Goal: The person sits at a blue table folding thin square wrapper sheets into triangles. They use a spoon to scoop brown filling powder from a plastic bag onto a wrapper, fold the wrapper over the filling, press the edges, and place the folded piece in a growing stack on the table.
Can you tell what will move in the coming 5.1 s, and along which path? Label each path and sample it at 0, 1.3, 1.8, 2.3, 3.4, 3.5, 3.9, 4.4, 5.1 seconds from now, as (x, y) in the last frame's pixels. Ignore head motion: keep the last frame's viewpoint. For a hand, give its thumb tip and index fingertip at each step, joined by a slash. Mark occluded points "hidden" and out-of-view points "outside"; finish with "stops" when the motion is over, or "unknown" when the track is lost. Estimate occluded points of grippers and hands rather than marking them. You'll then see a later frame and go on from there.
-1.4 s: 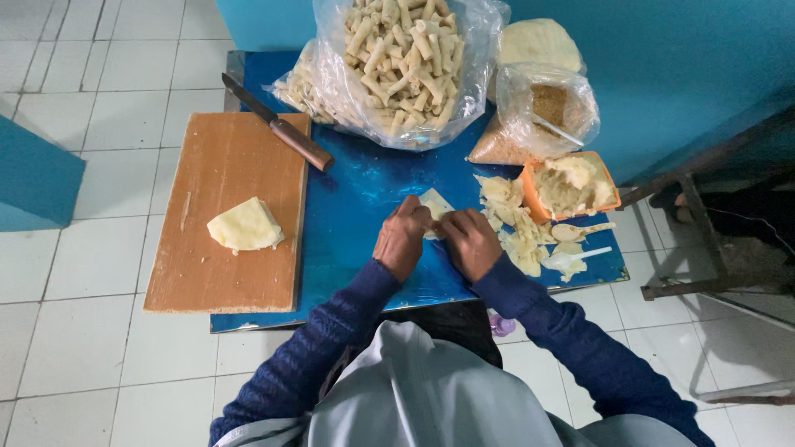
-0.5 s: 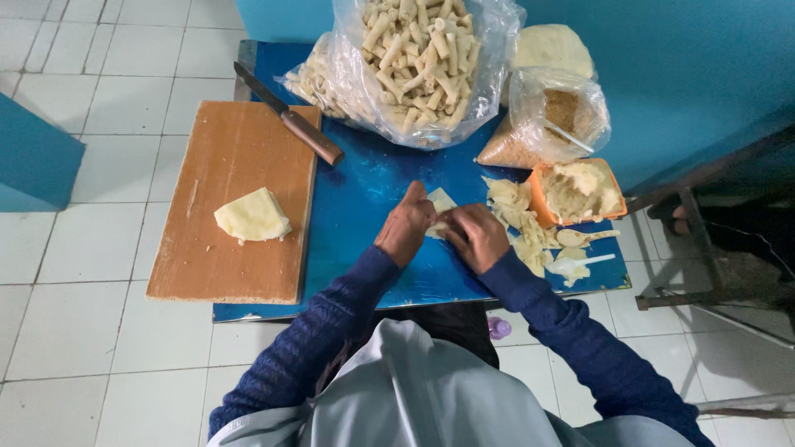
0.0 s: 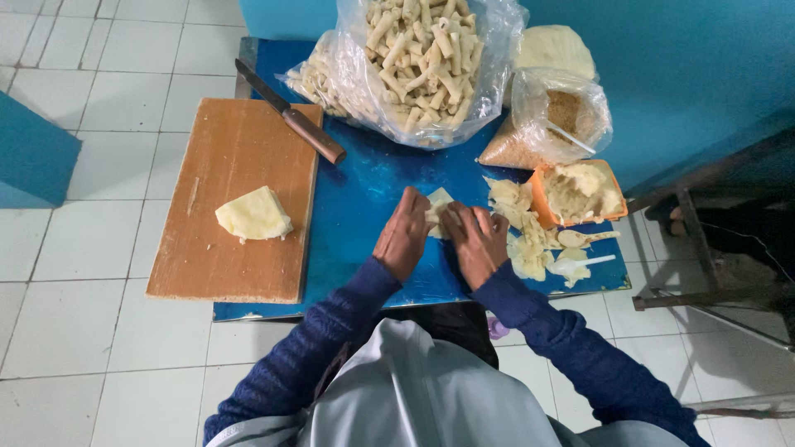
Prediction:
white plastic filling spoon: (570, 137) (570, 137) (573, 129) (580, 129) (585, 130) (586, 130) (572, 135) (563, 144) (461, 220)
left hand: (435, 223)/(431, 208) (445, 225)/(438, 221) (433, 228)/(426, 205) (415, 215)/(414, 209) (420, 212)/(413, 208) (423, 218)/(413, 209) (422, 209)/(418, 207) (425, 212)/(423, 209) (426, 222)/(418, 211)
right hand: (454, 230)/(439, 206) (576, 51)/(567, 52) (579, 123)/(579, 129) (592, 123)/(589, 117) (601, 127)/(601, 122) (604, 131)/(601, 124) (581, 121)/(578, 120) (589, 152)/(582, 145) (485, 224)/(479, 220)

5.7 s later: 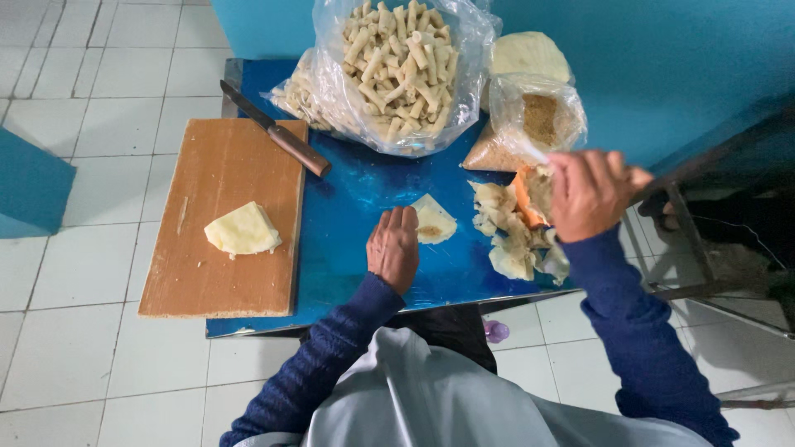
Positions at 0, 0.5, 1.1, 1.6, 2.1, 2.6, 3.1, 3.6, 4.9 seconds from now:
white plastic filling spoon: (534, 151) (547, 136) (547, 136) (547, 136) (547, 136) (547, 136) (547, 136) (547, 136) hidden
left hand: (411, 227)/(412, 222) (422, 225)/(418, 214) (430, 243)/(427, 217) (434, 244)/(433, 223) (429, 209)/(431, 207) (431, 228)/(431, 217) (432, 218)/(432, 213) (424, 213)/(422, 205) (426, 253)/(428, 226)
right hand: (552, 161)/(552, 163) (455, 229)/(457, 220) (451, 228)/(443, 219) (439, 220)/(442, 218) (433, 213)/(430, 209) (432, 225)/(432, 218) (425, 222)/(427, 215) (430, 217)/(426, 207) (495, 34)/outside

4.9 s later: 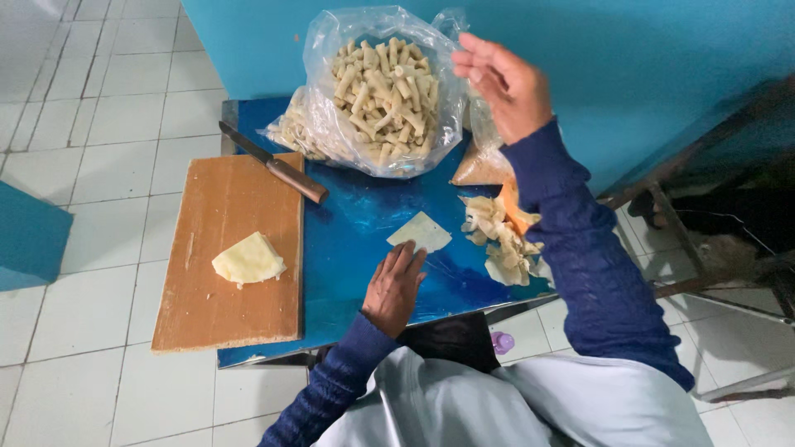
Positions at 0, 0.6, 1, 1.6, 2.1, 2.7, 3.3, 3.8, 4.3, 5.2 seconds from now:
white plastic filling spoon: hidden (534, 144) (533, 144) (547, 145) (431, 250) (426, 260) (534, 135) (531, 152) stops
thin pale wrapper sheet: (420, 235) (423, 233) (423, 233) (426, 233) (408, 258) stops
left hand: (424, 274)/(424, 247) (421, 269)/(423, 246) (409, 242)/(394, 231) (415, 235)/(402, 215) (390, 268)/(377, 242) (390, 263)/(384, 244) (399, 266)/(393, 248) (403, 283)/(396, 258) (402, 284)/(397, 258) (407, 282)/(404, 261)
right hand: (469, 68)/(457, 38) (540, 139)/(544, 145) (552, 134)/(548, 135) (579, 152)/(575, 146) (465, 248)/(461, 245) (463, 257)/(452, 253) (561, 153)/(562, 142) (438, 264)/(440, 255) (433, 260)/(441, 255) (422, 259)/(423, 255)

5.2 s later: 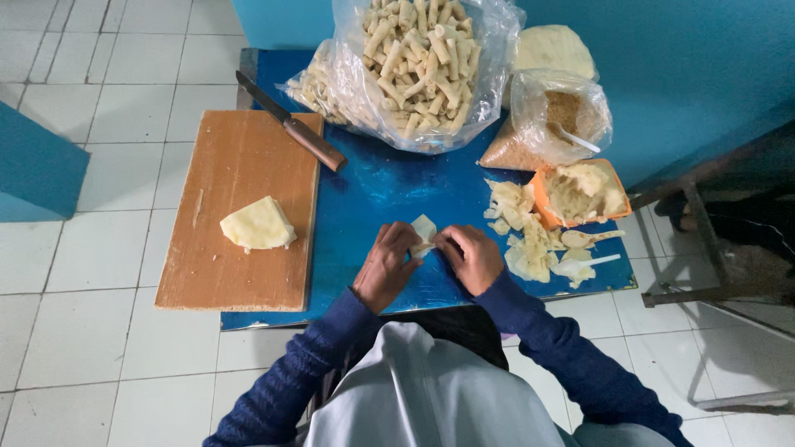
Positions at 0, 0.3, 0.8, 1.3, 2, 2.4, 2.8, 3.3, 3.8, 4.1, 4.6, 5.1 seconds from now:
stack of pale cut wrapper sheets: (257, 225) (257, 225) (257, 225) (257, 225) (257, 225) (257, 225) (263, 225) (271, 231) (396, 222) (399, 231) (398, 243) (391, 238)
thin pale wrapper sheet: (424, 237) (424, 234) (422, 237) (420, 235) (422, 233) (417, 223) (416, 211) hidden hidden hidden hidden hidden
thin pale wrapper sheet: hidden hidden hidden hidden hidden hidden hidden hidden hidden hidden (437, 216) (426, 199)
left hand: (421, 264)/(420, 242) (417, 231)/(419, 231) (419, 249)/(416, 241) (415, 242)/(414, 238) (414, 240)/(413, 231) (346, 233)/(338, 214) (256, 223)/(228, 207) (276, 221)/(247, 214) (374, 211)/(387, 204) (406, 228)/(396, 209) (398, 234)/(395, 219) (380, 245)/(384, 221)
right hand: (439, 241)/(440, 237) (431, 233)/(433, 226) (428, 250)/(430, 240) (424, 240)/(428, 233) (431, 246)/(426, 235) (441, 232)/(420, 209) (427, 226)/(413, 185) (463, 83)/(466, 41) (412, 228)/(412, 217) (423, 220)/(419, 221) (444, 191)/(439, 195) (446, 208)/(438, 201)

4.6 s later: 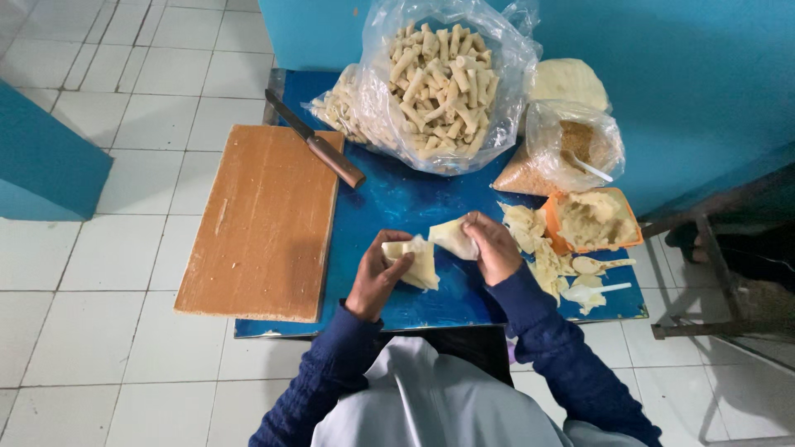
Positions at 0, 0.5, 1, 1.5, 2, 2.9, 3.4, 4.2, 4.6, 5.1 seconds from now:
stack of pale cut wrapper sheets: (412, 262) (406, 256) (411, 249) (413, 267) (398, 274) (392, 273) (390, 274) (412, 271) (416, 260) (424, 276)
thin pale wrapper sheet: (453, 237) (442, 220) (452, 223) stops
thin pale wrapper sheet: hidden hidden hidden (444, 252) (474, 238) (452, 230) (447, 239) (455, 240) (462, 235) (462, 235)
left hand: (414, 253)/(411, 238) (395, 262)/(400, 239) (412, 259)/(409, 233) (407, 267)/(406, 245) (388, 272)/(387, 247) (381, 272)/(378, 248) (382, 273)/(378, 248) (402, 291)/(402, 251) (415, 281)/(415, 248) (424, 277)/(421, 252)
right hand: (461, 213)/(456, 217) (462, 230)/(454, 222) (421, 264)/(428, 254) (462, 231)/(440, 231) (484, 229)/(477, 224) (462, 229)/(463, 228) (465, 250)/(452, 239) (472, 228)/(476, 225) (419, 282)/(426, 269) (452, 261)/(449, 264)

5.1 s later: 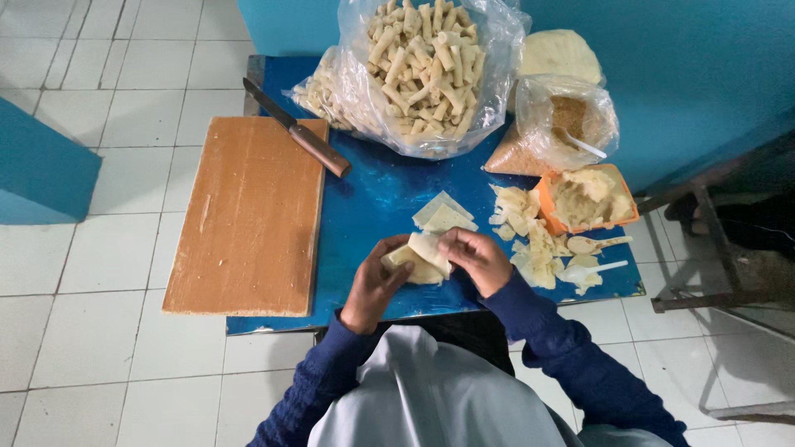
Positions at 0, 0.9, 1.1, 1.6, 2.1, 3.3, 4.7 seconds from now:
stack of pale cut wrapper sheets: (414, 263) (421, 252) (422, 251) (423, 250) (426, 249) (427, 267) (405, 250)
left hand: (414, 264)/(410, 239) (437, 262)/(419, 232) (435, 260)/(421, 232) (440, 265)/(427, 233) (438, 264)/(429, 232) (425, 283)/(423, 241) (373, 252)/(390, 235)
right hand: (441, 247)/(438, 250) (446, 253)/(438, 250) (445, 260)/(438, 248) (447, 255)/(443, 245) (450, 263)/(449, 249) (444, 257)/(446, 256) (425, 268)/(431, 245)

